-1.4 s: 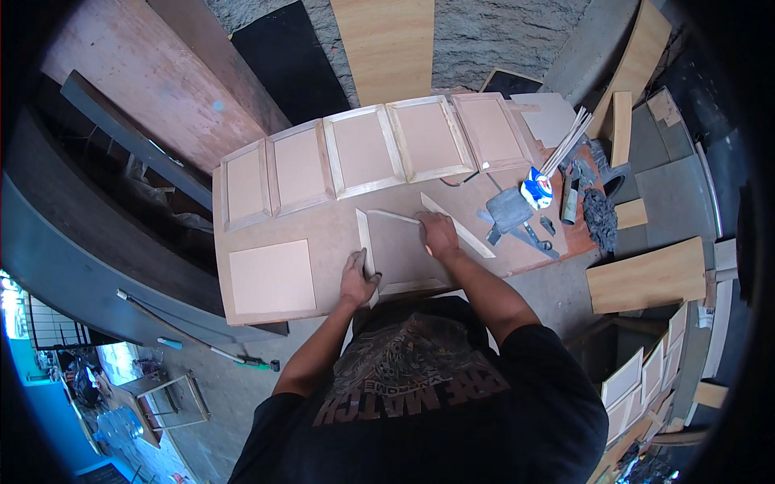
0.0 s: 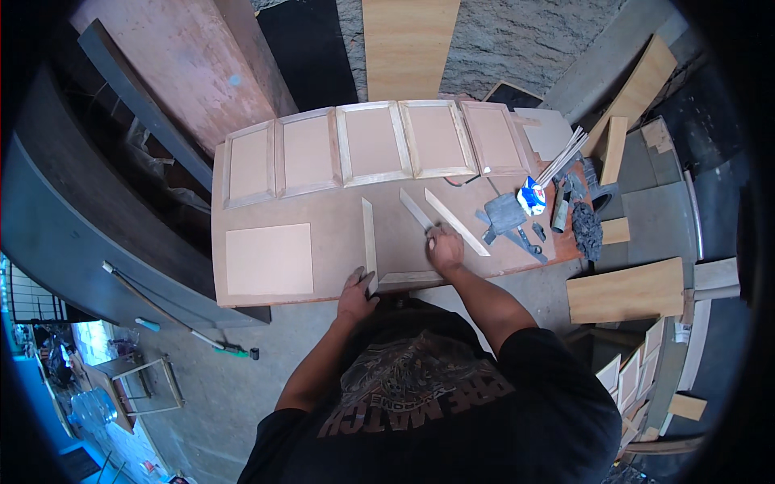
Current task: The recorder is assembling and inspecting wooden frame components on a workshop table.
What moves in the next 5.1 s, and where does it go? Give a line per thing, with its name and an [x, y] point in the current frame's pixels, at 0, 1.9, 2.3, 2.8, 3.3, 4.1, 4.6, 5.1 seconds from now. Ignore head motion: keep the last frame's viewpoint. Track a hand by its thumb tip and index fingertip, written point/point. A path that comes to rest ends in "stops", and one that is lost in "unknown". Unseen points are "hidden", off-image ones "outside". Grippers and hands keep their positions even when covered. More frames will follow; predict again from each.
short mitered wooden strip: [417, 212] [374, 200] [382, 197] stops
left hand: [377, 300]/[372, 271] [373, 284]/[374, 255] [376, 287]/[376, 256] [373, 285]/[373, 251] stops
right hand: [431, 240]/[432, 235] [406, 203]/[403, 199] [435, 222]/[441, 206] [397, 236]/[401, 214] stops

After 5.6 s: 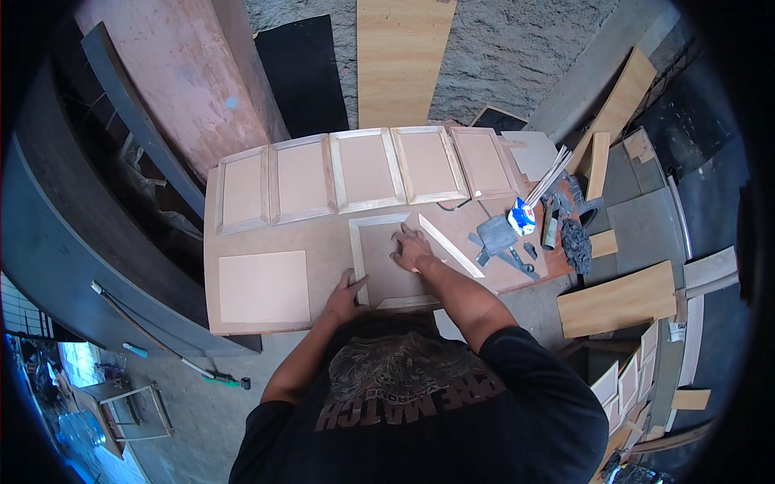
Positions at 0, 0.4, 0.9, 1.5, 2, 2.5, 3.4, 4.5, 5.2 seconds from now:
short mitered wooden strip: [407, 301] [407, 301] [401, 302] [392, 309] stops
right hand: [393, 257]/[394, 237] [395, 264]/[398, 246] [419, 311]/[416, 294] [412, 314]/[407, 301] [413, 313]/[407, 300] [409, 314]/[403, 302] [411, 304]/[412, 283] [452, 279]/[451, 271] [447, 280]/[451, 265]

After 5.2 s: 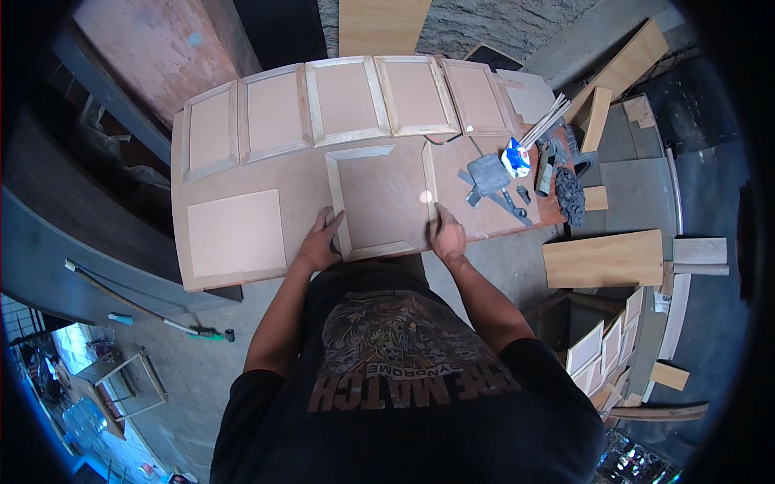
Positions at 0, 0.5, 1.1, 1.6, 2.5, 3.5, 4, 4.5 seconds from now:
long pale mitered wooden strip: [430, 190] [424, 190] [406, 194] stops
right hand: [434, 219]/[438, 204] [428, 220]/[435, 208] [412, 222]/[416, 209] [411, 226]/[414, 213] [414, 246]/[414, 222] [416, 249]/[411, 229] [417, 248]/[410, 228] [410, 244]/[411, 225]

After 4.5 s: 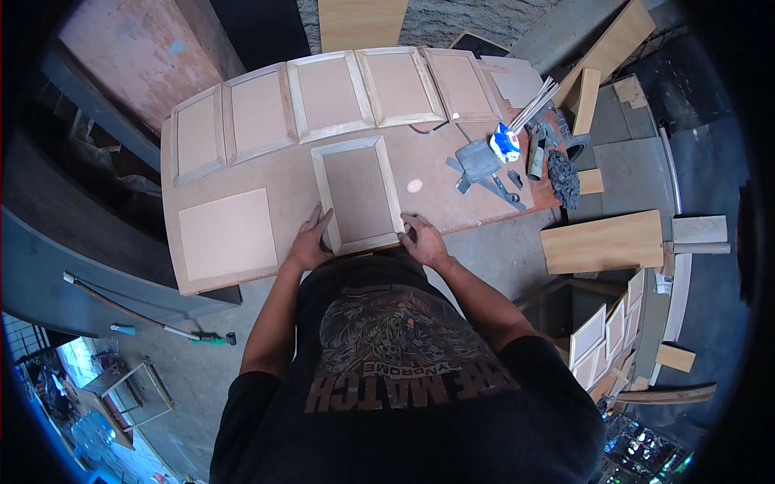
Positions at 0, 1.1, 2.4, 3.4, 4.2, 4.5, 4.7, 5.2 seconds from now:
right hand: [402, 236]/[402, 216] [394, 228]/[401, 213] [403, 249]/[397, 223] [408, 246]/[389, 226] stops

